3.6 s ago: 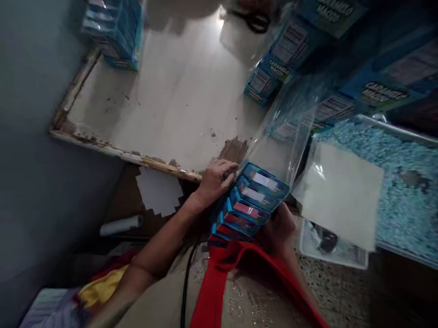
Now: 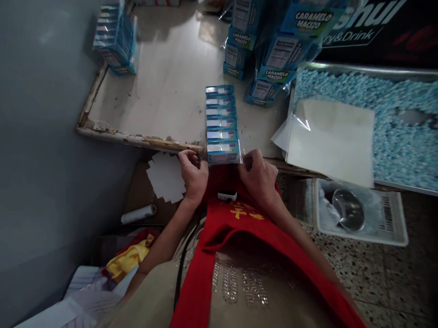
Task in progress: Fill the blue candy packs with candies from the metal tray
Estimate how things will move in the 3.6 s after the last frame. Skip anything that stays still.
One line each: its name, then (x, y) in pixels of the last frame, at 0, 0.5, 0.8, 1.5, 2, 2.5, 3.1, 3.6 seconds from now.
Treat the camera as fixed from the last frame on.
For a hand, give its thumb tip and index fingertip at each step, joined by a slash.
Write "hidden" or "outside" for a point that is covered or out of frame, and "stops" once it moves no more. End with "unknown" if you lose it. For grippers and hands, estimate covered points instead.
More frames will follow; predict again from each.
left hand: (201, 160)/(198, 156) (205, 169)/(198, 183) (210, 169)/(204, 171) (205, 168)/(198, 169) (195, 180)/(191, 187) (206, 176)/(199, 183) (200, 171)/(199, 184) (212, 175)/(195, 171)
right hand: (241, 161)/(243, 161) (236, 171)/(241, 177) (234, 178)/(240, 172) (232, 173)/(239, 166) (238, 167)/(241, 154) (239, 172)/(244, 162) (247, 173)/(249, 168) (247, 177)/(249, 172)

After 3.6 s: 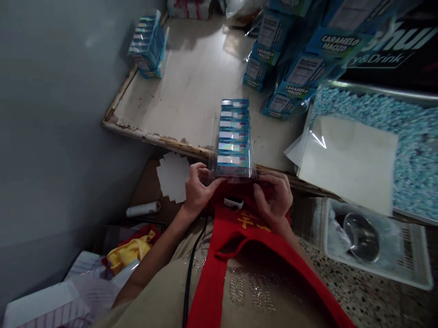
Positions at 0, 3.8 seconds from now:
row of blue candy packs: (233, 138) (116, 11)
clear plastic bag: (233, 143) (116, 11)
left hand: (222, 180)/(205, 174) outside/(116, 4)
right hand: (257, 186)/(259, 181) (188, 94)/(191, 103)

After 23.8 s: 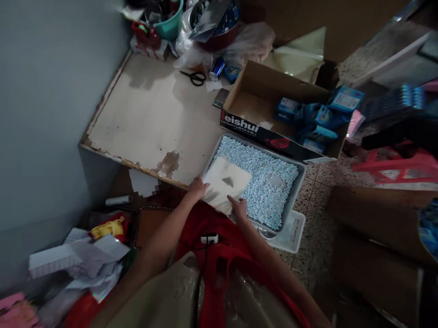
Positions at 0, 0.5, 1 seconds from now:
stack of cream plastic sheets: (225, 184) (214, 178) (161, 102)
left hand: (211, 181)/(202, 178) (197, 165)/(199, 172) (142, 104)/(151, 111)
right hand: (227, 194)/(229, 193) (222, 174)/(222, 183) (161, 99)/(167, 105)

